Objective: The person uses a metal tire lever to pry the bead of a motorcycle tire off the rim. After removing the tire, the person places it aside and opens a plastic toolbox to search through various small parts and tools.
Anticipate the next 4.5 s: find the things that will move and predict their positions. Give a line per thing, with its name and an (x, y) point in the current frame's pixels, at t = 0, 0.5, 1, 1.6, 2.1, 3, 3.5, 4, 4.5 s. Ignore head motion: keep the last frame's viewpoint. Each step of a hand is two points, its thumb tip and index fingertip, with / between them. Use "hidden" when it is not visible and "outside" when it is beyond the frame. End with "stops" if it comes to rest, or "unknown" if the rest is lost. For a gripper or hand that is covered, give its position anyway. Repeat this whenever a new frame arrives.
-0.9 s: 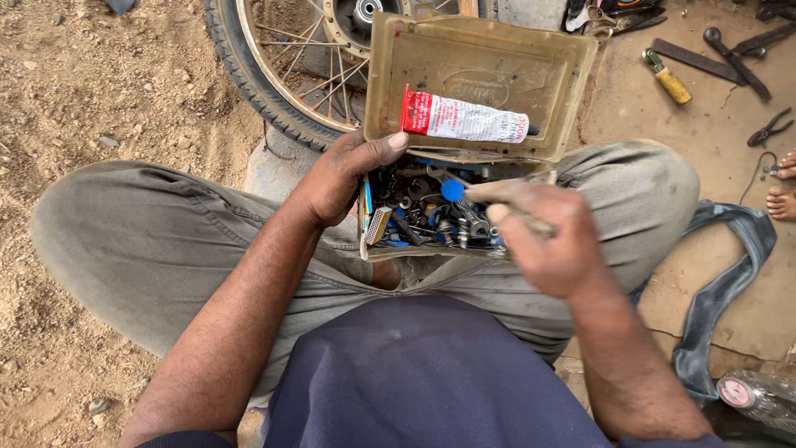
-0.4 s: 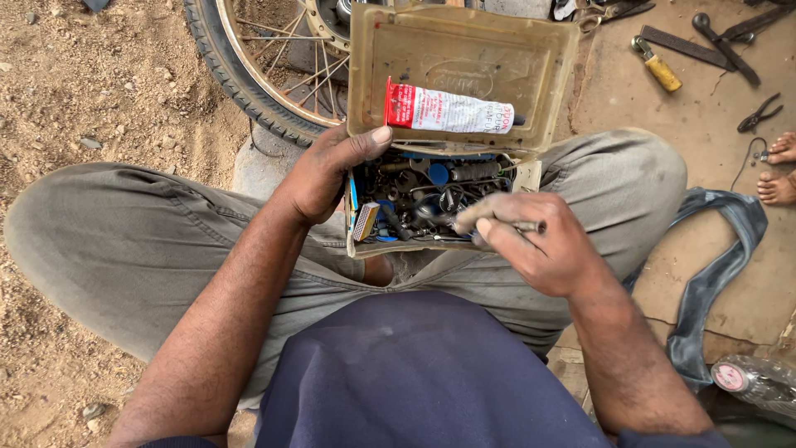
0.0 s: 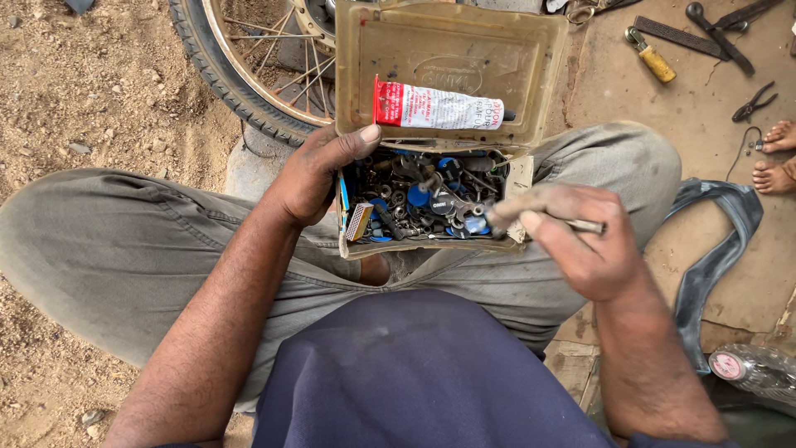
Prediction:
thin metal screwdriver: (535, 218) (503, 213) (561, 221) (577, 228) (530, 220) (526, 227) (517, 223) (533, 216) (463, 237)
right hand: (524, 221)/(499, 217) (506, 221)/(492, 213) (558, 217)/(550, 212) (576, 234)/(563, 231) (537, 219)/(524, 224) (529, 220)/(513, 225) (520, 224)/(506, 224) (542, 212)/(521, 218) (471, 240)/(459, 240)

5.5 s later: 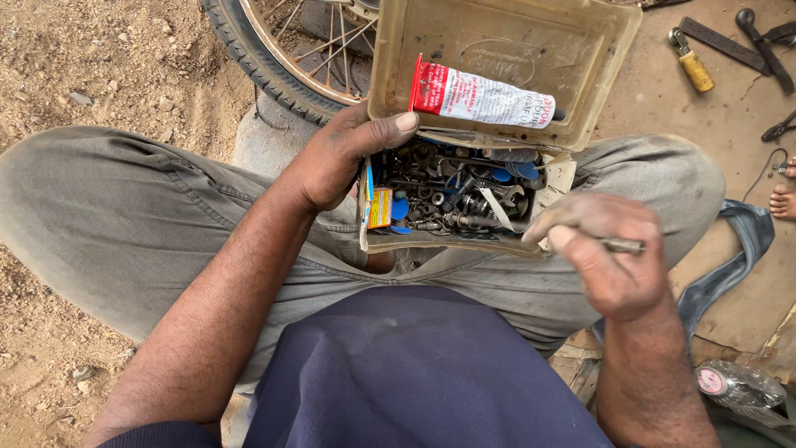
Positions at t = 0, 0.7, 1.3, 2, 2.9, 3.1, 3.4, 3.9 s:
thin metal screwdriver: (572, 239) (485, 225) (486, 192) (512, 197) (453, 186) (474, 213) (553, 199) (527, 236)
yellow matchbox: (381, 208) (384, 209) (424, 220) (426, 219) (430, 223) (429, 221) (426, 223) (431, 234)
right hand: (556, 231)/(542, 243) (479, 223)/(464, 229) (492, 199)/(467, 194) (514, 206)/(497, 201) (453, 199)/(435, 183) (477, 211)/(459, 205) (558, 207)/(533, 202) (532, 240)/(511, 241)

